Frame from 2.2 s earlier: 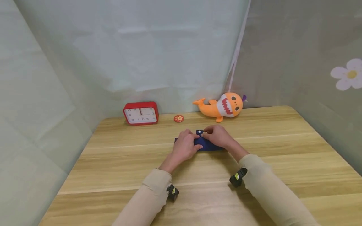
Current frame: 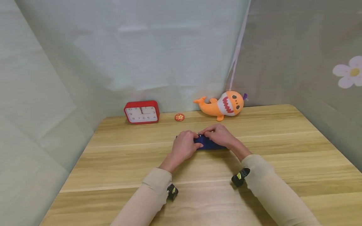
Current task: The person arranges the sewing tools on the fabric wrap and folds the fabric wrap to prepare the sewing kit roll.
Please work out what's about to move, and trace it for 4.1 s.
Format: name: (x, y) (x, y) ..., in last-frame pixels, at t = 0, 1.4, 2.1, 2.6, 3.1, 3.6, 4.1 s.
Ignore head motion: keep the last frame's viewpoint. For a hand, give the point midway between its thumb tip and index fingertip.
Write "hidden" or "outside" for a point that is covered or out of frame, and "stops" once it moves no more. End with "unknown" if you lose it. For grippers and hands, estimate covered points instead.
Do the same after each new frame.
left hand: (194, 142) (172, 143) (171, 145) (165, 146) (169, 147) stops
right hand: (196, 133) (223, 142) (224, 139) (228, 139) (222, 142) stops

